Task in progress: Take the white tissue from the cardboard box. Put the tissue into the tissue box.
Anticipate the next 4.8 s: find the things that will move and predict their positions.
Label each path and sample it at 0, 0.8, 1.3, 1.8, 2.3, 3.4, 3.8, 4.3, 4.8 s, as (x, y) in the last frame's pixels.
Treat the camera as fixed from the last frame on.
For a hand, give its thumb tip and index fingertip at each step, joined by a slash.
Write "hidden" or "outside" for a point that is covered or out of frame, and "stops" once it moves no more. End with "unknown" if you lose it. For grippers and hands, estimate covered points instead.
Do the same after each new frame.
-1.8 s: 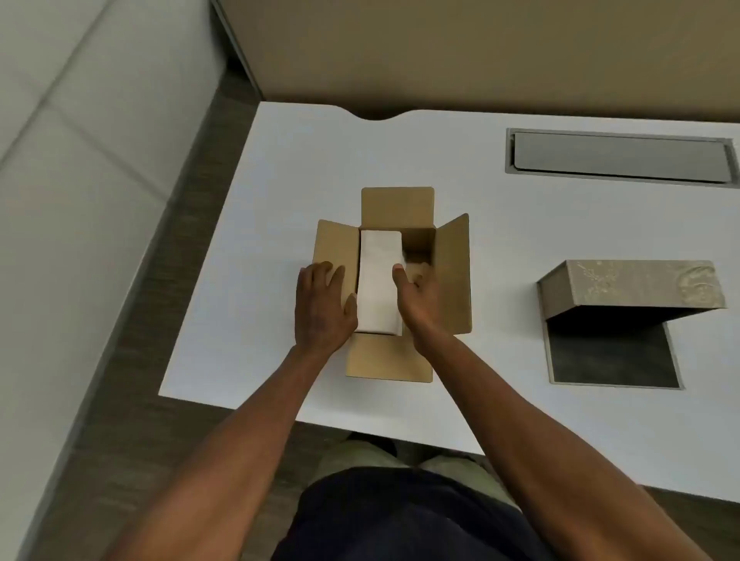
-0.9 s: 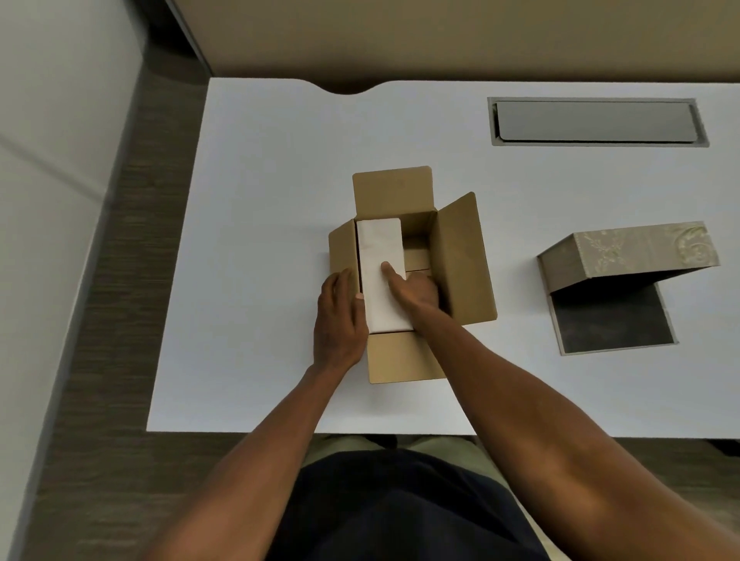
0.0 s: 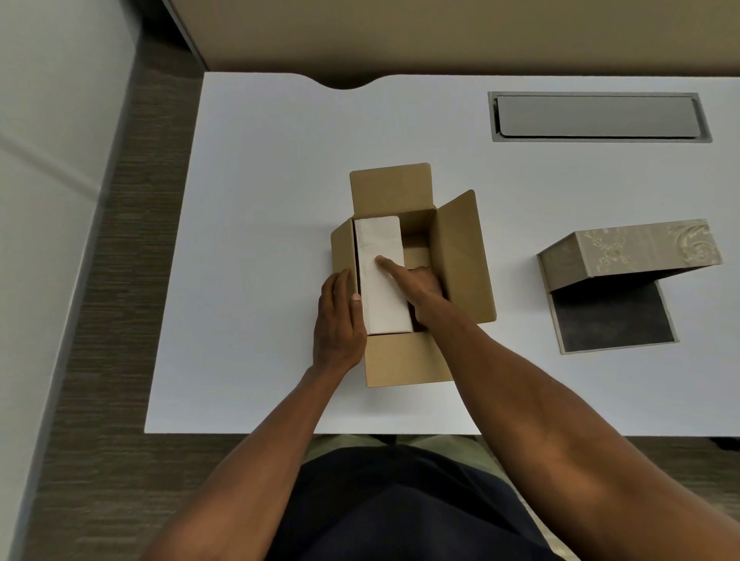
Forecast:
stack of white tissues: (383, 274) (381, 274) (386, 275) (392, 278) (401, 254) (618, 291) (685, 336) (663, 313) (644, 308)
left hand: (353, 293)/(346, 271) (352, 294)/(344, 271) (354, 295)/(345, 271) (359, 298)/(349, 275) (368, 303)/(345, 269) (576, 331)/(540, 308) (641, 351)/(603, 327) (631, 310)/(591, 311) (603, 313)/(580, 301)
right hand: (377, 259)/(395, 276) (374, 256)/(400, 265) (377, 267)/(390, 276) (381, 262)/(400, 263) (392, 235)/(400, 237) (627, 272)/(609, 264) (730, 328)/(706, 321) (713, 311)/(691, 317) (691, 308)/(671, 310)

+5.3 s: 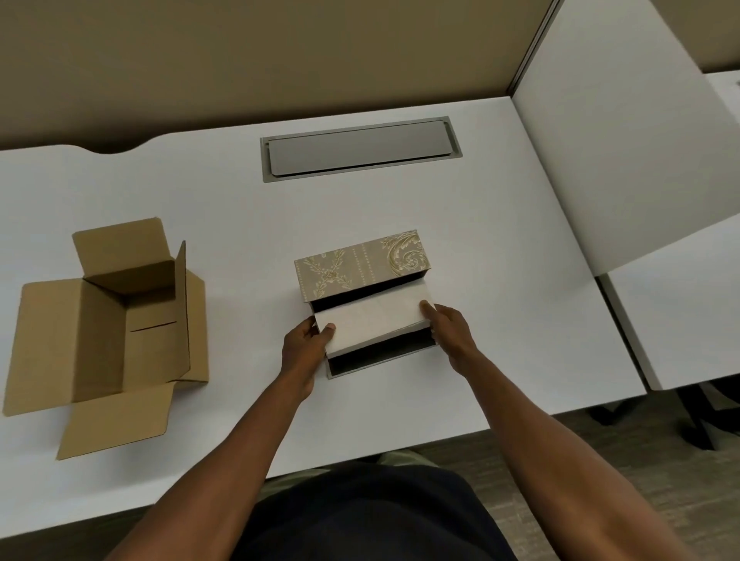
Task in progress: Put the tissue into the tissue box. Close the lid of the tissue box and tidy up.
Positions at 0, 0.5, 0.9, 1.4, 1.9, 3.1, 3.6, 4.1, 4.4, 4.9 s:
stack of white tissues: (373, 319) (373, 318) (372, 317) (375, 319) (373, 319) (378, 326) (374, 318) (375, 324) (388, 325) (385, 335)
beige patterned tissue box: (365, 287) (365, 287) (365, 287) (365, 287) (366, 288) (371, 301) (365, 285) (367, 292) (372, 301) (372, 305)
left hand: (331, 326)/(330, 315) (328, 324)/(322, 316) (328, 324)/(325, 315) (332, 319)/(321, 311) (335, 321)/(310, 310) (351, 347)/(287, 305) (380, 298)/(360, 224) (372, 307)/(362, 248) (376, 333)/(367, 268) (361, 361)/(369, 285)
right hand: (424, 303)/(417, 318) (422, 307)/(418, 314) (422, 298)/(427, 300) (371, 269)/(397, 225) (371, 281)/(394, 237) (388, 306)/(445, 282) (400, 306)/(430, 299) (402, 311)/(422, 309) (403, 311)/(418, 313) (407, 317)/(422, 309)

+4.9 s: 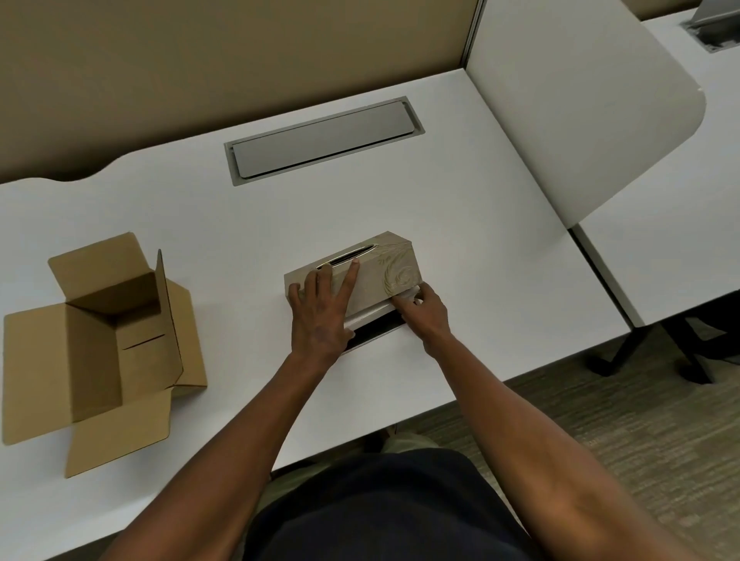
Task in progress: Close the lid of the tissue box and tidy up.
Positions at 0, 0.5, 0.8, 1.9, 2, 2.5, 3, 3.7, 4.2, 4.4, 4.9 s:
beige patterned tissue box: (355, 287) (357, 288) (357, 290) (361, 297) (361, 298) (364, 302) (364, 303) (363, 298) (362, 298) (367, 299) (372, 304)
left hand: (352, 341)/(348, 266) (333, 334)/(343, 273) (334, 340)/(344, 285) (323, 322)/(292, 319) (317, 323)/(306, 325) (319, 328)/(320, 326) (320, 329)/(320, 326) (314, 318)/(316, 314) (311, 320)/(311, 314) (318, 325)/(314, 316) (328, 334)/(319, 321)
right hand: (390, 292)/(405, 284) (398, 304)/(408, 291) (420, 303)/(415, 286) (411, 282)/(407, 299) (412, 283)/(407, 296) (412, 292)/(407, 292) (413, 296)/(409, 286) (412, 293)/(413, 285) (417, 289)/(410, 289) (420, 288)/(413, 289) (428, 293)/(419, 294)

